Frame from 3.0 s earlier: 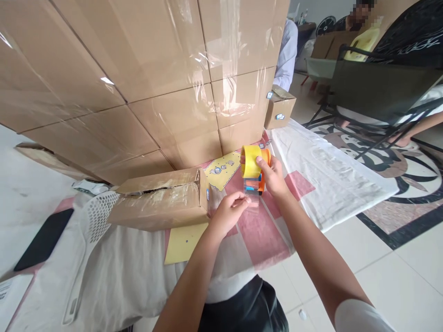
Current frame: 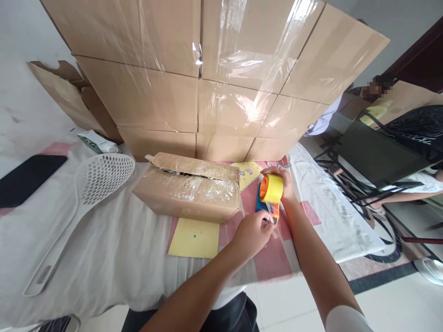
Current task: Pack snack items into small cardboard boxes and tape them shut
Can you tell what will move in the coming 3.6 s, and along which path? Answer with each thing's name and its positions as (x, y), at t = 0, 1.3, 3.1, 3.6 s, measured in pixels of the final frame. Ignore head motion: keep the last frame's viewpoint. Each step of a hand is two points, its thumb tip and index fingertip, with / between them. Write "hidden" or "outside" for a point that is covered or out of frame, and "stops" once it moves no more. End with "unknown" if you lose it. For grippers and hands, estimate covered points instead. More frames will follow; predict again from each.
left hand: (272, 226)/(274, 227) (261, 215)/(265, 218) (253, 212)/(255, 216) (255, 223)/(256, 224)

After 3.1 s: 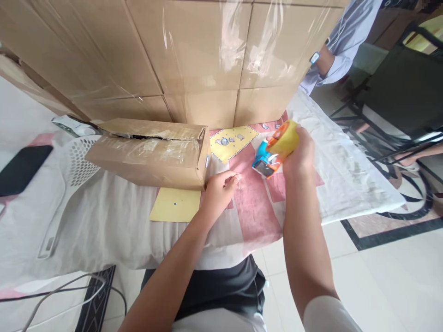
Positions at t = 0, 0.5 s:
left hand: (239, 177)/(243, 182) (231, 186)/(236, 188)

